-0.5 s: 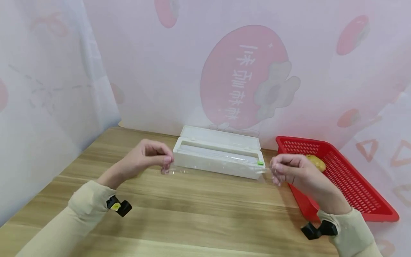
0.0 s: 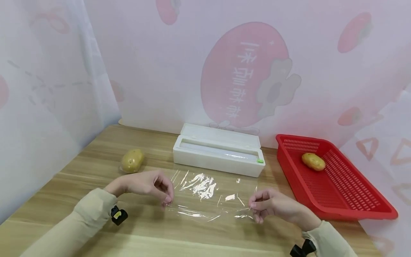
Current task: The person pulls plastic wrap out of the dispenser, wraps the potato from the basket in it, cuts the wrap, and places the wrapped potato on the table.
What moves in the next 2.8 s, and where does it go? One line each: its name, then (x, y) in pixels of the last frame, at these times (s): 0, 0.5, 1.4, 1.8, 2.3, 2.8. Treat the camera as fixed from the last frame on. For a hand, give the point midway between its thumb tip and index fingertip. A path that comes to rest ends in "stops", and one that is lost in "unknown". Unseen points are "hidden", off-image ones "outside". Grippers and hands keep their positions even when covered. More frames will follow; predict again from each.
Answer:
clear plastic wrap sheet: (214, 191) (213, 197) stops
left hand: (162, 200) (165, 200) (160, 211) stops
right hand: (243, 206) (237, 220) (238, 226) (242, 216) (263, 180) (303, 144)

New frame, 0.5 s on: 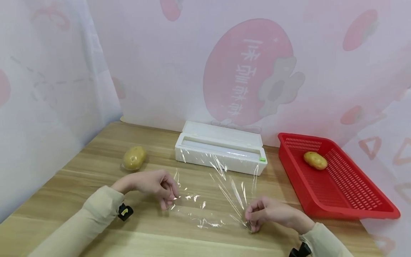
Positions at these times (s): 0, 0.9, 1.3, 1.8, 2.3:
left hand: (168, 198) (162, 209) stops
right hand: (239, 218) (240, 224) (244, 214) (265, 178) (306, 144)

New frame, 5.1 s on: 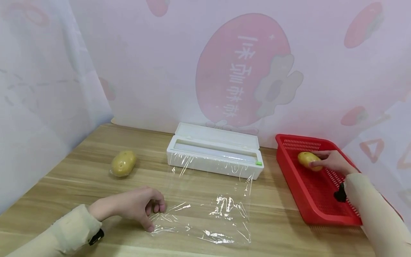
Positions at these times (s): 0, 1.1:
yellow potato: (310, 161) (311, 152)

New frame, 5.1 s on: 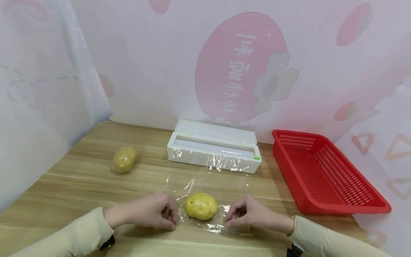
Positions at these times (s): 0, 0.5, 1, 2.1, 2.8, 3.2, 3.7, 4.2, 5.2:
yellow potato: (201, 206) (201, 206) (201, 206) (201, 206) (201, 206) (201, 206) (202, 205) (202, 203) (200, 194)
clear plastic wrap sheet: (207, 190) (207, 190) (208, 190) (207, 190) (209, 185) (209, 185) (209, 184) (209, 183) (209, 177)
left hand: (168, 226) (167, 226) (167, 223) (164, 221) (168, 200) (169, 200) (191, 200) (193, 200) (192, 187)
right hand: (220, 222) (220, 232) (221, 234) (224, 234) (223, 208) (222, 207) (222, 207) (223, 203) (201, 194)

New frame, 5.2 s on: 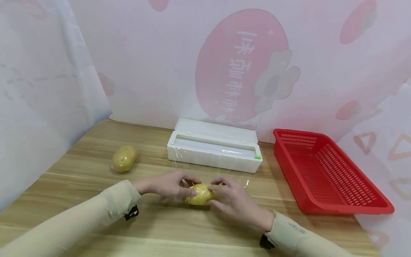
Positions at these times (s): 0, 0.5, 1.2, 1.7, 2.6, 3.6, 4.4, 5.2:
yellow potato: (200, 194) (202, 191) (203, 189) (203, 184) (204, 182) (205, 178) stops
clear plastic wrap sheet: (209, 177) (209, 174) (209, 172) (208, 170) (209, 168) (210, 166) stops
left hand: (192, 187) (192, 174) (193, 185) (192, 178) (191, 177) (194, 176) stops
right hand: (202, 195) (202, 188) (202, 182) (201, 180) (199, 180) (203, 177) (203, 175) (201, 178)

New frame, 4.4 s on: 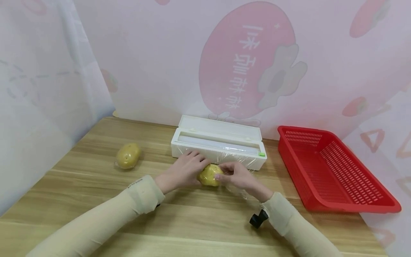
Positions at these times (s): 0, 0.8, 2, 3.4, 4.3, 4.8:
yellow potato: (211, 175) (210, 174) (212, 167) (212, 165) (216, 165) (216, 165)
clear plastic wrap sheet: (215, 163) (214, 163) (215, 160) (216, 161) (229, 172) (229, 172)
left hand: (199, 173) (198, 173) (198, 166) (198, 163) (212, 158) (244, 154)
right hand: (207, 173) (205, 175) (206, 168) (210, 168) (250, 152) (250, 153)

